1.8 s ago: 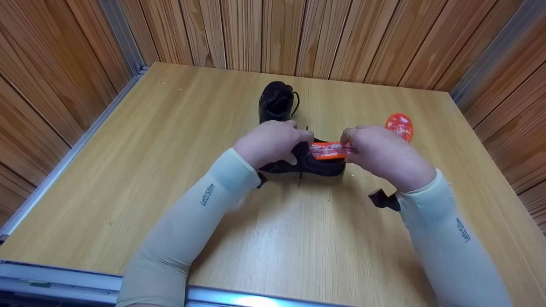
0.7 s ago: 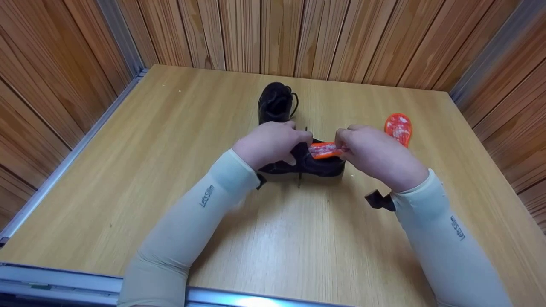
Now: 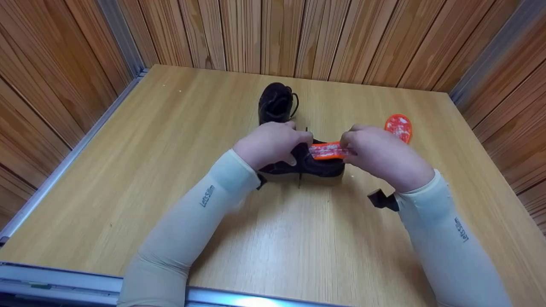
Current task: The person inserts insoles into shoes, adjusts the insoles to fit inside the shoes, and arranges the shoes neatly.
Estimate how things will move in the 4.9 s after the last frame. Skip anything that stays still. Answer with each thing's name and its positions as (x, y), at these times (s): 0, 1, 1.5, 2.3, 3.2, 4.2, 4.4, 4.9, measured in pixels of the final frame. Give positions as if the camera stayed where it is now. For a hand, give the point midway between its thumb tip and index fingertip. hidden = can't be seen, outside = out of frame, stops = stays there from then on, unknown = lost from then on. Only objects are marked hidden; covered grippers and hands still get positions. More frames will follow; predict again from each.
right hand: (347, 157) (344, 156) (346, 158) (342, 156) (341, 160) (333, 154) (333, 154) (331, 159)

